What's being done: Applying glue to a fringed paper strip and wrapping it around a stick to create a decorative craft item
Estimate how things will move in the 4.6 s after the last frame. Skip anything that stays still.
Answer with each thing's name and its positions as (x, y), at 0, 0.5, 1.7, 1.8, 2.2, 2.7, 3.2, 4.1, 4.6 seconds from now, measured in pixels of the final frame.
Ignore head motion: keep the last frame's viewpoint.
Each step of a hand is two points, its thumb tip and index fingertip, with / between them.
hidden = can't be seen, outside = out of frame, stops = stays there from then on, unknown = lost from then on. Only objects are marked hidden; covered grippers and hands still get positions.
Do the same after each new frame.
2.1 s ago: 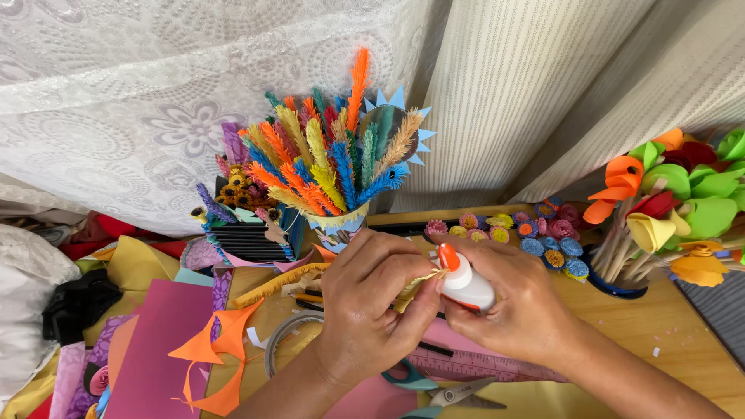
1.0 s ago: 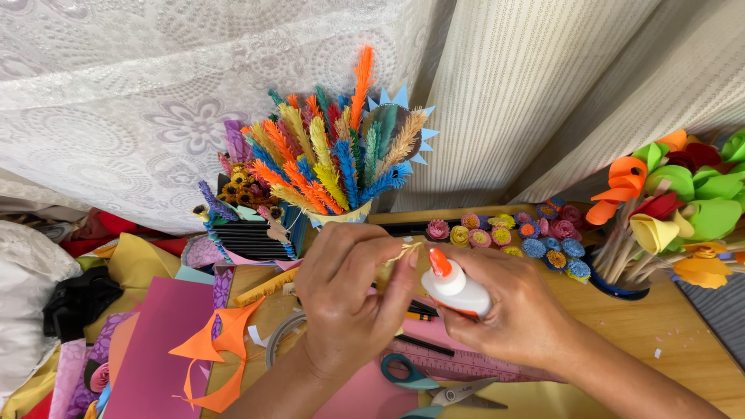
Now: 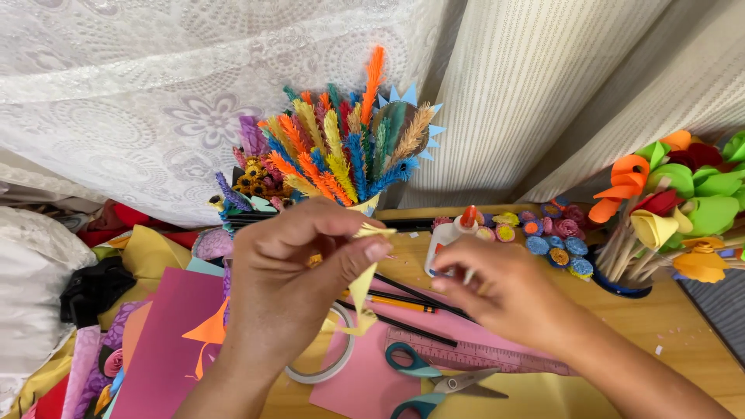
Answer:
yellow fringed paper strip: (363, 277) (398, 321) (442, 397) (431, 340) (436, 291) (434, 299) (429, 309) (473, 268) (473, 268)
thin black stick: (428, 300) (455, 313) (610, 271) (583, 310) (517, 305) (519, 301) (517, 308) (498, 274) (495, 277)
left hand: (383, 245)/(378, 238) (426, 297)/(417, 289) (472, 398)/(477, 378) (464, 322)/(464, 304) (476, 270)/(466, 263) (483, 274)/(471, 269) (486, 280)/(475, 274) (487, 281)/(468, 282) (485, 280)/(467, 285)
right hand: (433, 285)/(434, 276) (487, 327)/(478, 324) (670, 193)/(676, 124) (595, 235)/(586, 200) (499, 259)/(488, 237) (512, 262)/(501, 243) (508, 277)/(504, 259) (500, 294)/(506, 274) (497, 296)/(506, 286)

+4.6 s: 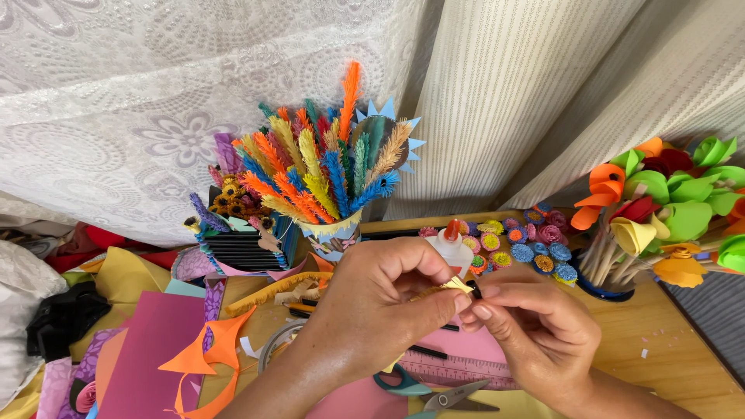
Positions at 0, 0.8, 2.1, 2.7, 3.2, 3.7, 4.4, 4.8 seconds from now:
yellow fringed paper strip: (454, 285) (450, 289) (433, 292) (440, 290) stops
thin black stick: (476, 293) (472, 298) (471, 296) (467, 298) (471, 298) (489, 336) (490, 339) (493, 341)
left hand: (467, 297)/(449, 303) (461, 299)/(444, 306) (455, 293)/(454, 258) (453, 298)/(454, 261) (458, 289)/(459, 248) stops
right hand: (479, 312)/(488, 301) (477, 317)/(480, 301) (475, 318)/(494, 296) (471, 318)/(472, 303) (474, 315)/(473, 292) (477, 309)/(473, 288) (477, 316)/(477, 288) (482, 313)/(481, 287)

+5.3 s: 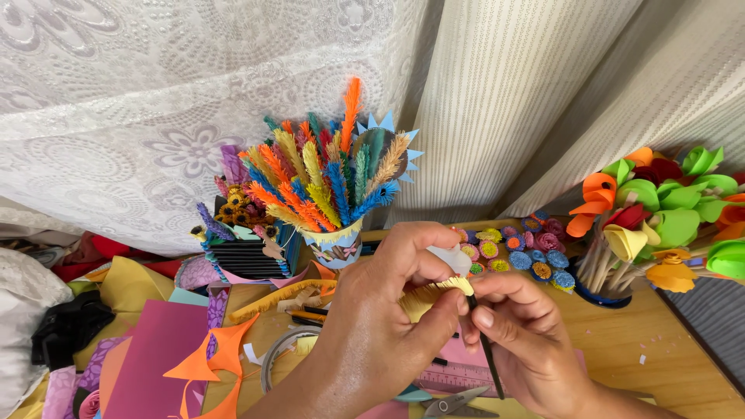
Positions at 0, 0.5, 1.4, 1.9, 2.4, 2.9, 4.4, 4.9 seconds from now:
left hand: (450, 295)/(455, 242) (454, 295)/(454, 234) (453, 291)/(455, 233) (457, 288)/(453, 242) (466, 290)/(452, 227) (468, 288)/(451, 222) (467, 293)/(449, 235) (471, 294)/(446, 232)

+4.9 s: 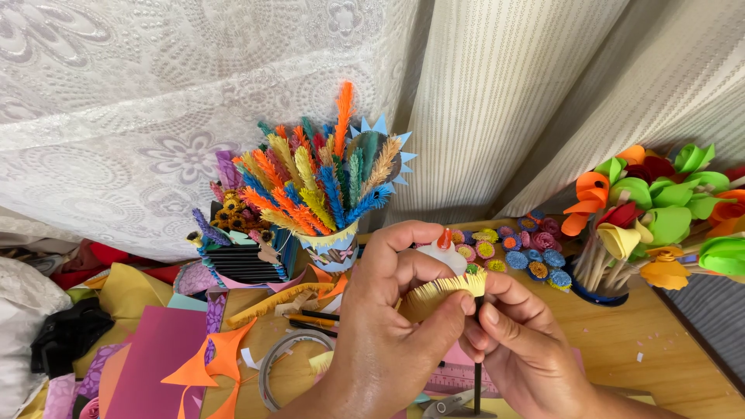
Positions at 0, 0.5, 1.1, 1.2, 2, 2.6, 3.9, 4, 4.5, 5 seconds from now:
thin black stick: (478, 361) (479, 359) (481, 359) (481, 360) (484, 357) (485, 359) (499, 330) (501, 332) hidden hidden
right hand: (489, 315)/(479, 286) (489, 314)/(483, 281) (489, 320)/(485, 284) (490, 319)/(487, 284) (490, 311)/(486, 282) (492, 311)/(488, 282) (486, 304)/(503, 273) (487, 303)/(502, 271) (482, 308)/(505, 289) (484, 307)/(495, 283)

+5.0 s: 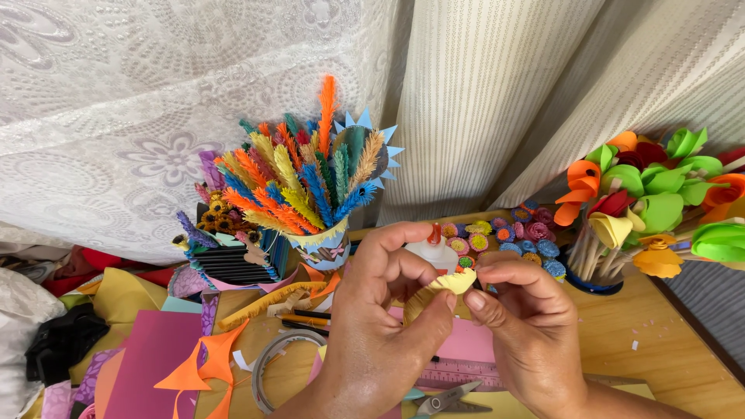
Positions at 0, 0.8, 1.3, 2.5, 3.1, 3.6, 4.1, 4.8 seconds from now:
thin black stick: hidden hidden (483, 343) (478, 349) (467, 337) (463, 334) (461, 336) (464, 349)
right hand: (473, 302)/(484, 277) (471, 309)/(479, 284) (475, 312)/(478, 283) (478, 311)/(477, 279) (478, 306)/(467, 280) (477, 308)/(459, 281) (476, 307)/(460, 282) (467, 331)/(469, 284)

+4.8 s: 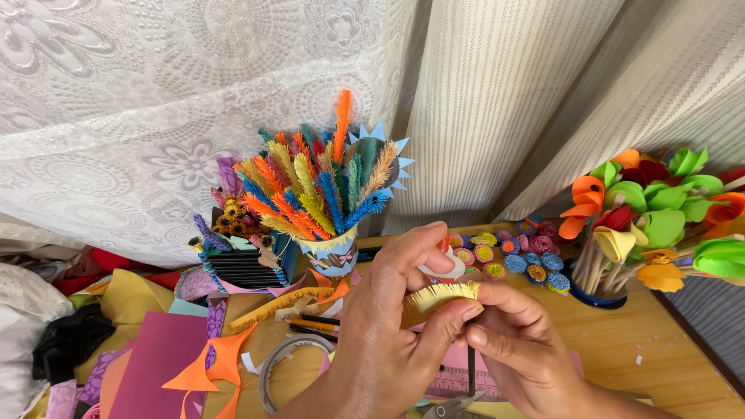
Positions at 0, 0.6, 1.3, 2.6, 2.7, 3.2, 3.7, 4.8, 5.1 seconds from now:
left hand: (464, 300)/(437, 233) (471, 308)/(438, 225) (473, 302)/(426, 214) (471, 307)/(425, 213) (470, 307)/(423, 215) (474, 307)/(420, 214) (479, 311)/(420, 210) (460, 296)/(418, 212) (463, 300)/(418, 214)

